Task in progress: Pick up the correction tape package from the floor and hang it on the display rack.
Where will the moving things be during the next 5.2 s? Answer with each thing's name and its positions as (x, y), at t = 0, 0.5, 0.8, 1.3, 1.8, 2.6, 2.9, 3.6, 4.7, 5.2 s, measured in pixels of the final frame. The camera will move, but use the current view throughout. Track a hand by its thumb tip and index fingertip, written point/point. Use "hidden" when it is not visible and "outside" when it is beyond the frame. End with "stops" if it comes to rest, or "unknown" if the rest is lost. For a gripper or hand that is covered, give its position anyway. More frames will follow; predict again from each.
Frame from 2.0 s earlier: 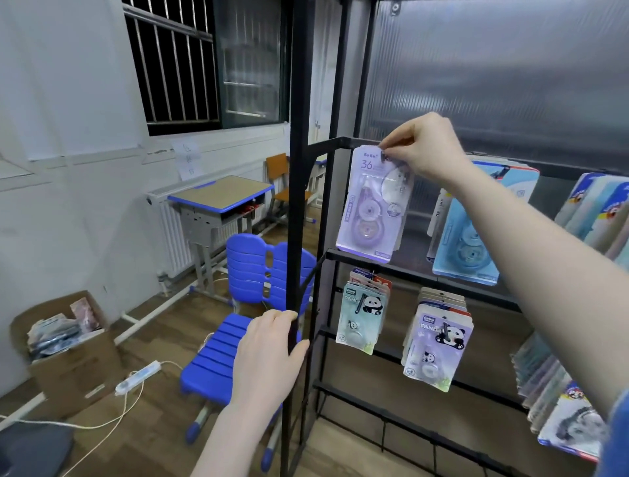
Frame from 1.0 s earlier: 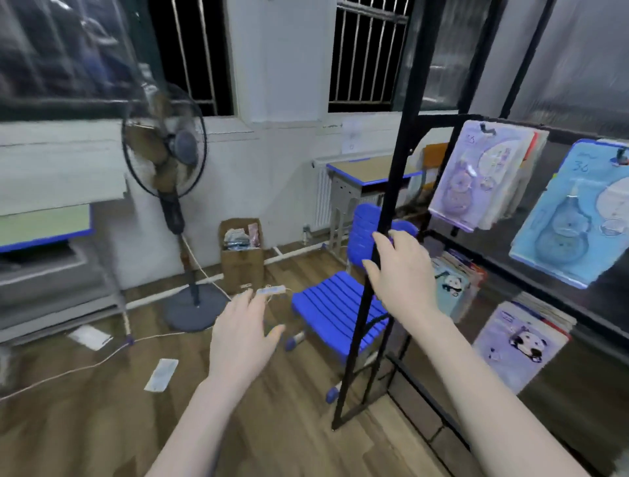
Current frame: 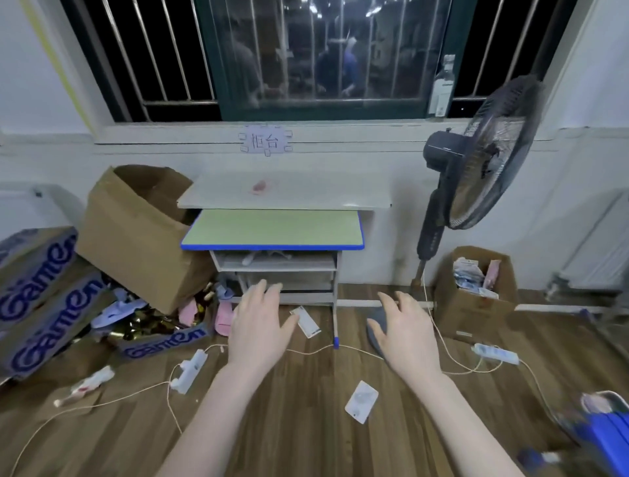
pink correction tape package: (259, 187) (259, 187) (259, 187) (266, 179) (265, 195) (315, 243) (332, 273) (340, 341) (347, 347) (425, 348)
white correction tape package: (362, 401) (362, 401) (362, 401) (362, 401) (362, 401) (362, 401) (362, 401) (362, 401) (369, 397) (465, 417)
left hand: (297, 305)/(278, 275) (284, 213)/(270, 202) (273, 192)/(263, 184) (267, 181)/(263, 183) (272, 194)/(257, 189) (321, 243)/(314, 227) (338, 272)/(333, 251) (346, 342)/(343, 324) (353, 348)/(349, 331) (430, 355)/(437, 328)
right hand: (373, 336)/(385, 310) (330, 235)/(335, 218) (314, 222)/(319, 209) (304, 208)/(309, 203) (308, 209)/(314, 204) (368, 292)/(380, 282) (378, 320)/(391, 315) (369, 382)/(379, 385) (376, 401)/(377, 395) (480, 421)/(473, 430)

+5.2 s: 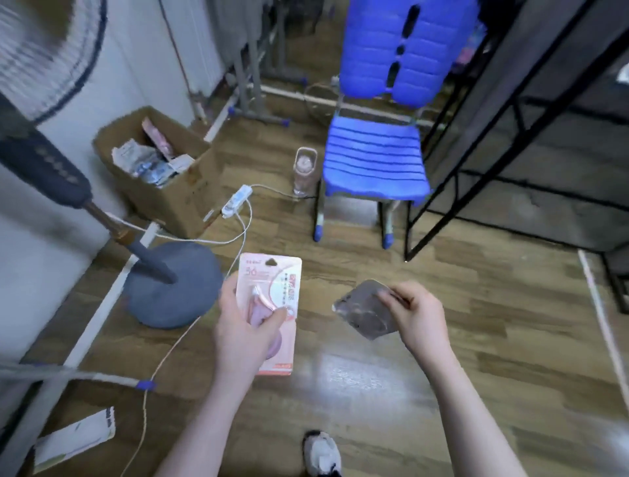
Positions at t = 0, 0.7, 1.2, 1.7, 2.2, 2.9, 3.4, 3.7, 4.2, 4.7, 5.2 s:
pink correction tape package: (268, 313) outside outside outside outside outside outside outside outside outside outside
white correction tape package: (368, 309) outside outside outside outside outside outside outside stops
left hand: (284, 312)/(245, 275) outside outside outside outside outside outside outside outside outside outside
right hand: (380, 297)/(392, 313) outside outside outside outside outside outside outside outside outside outside

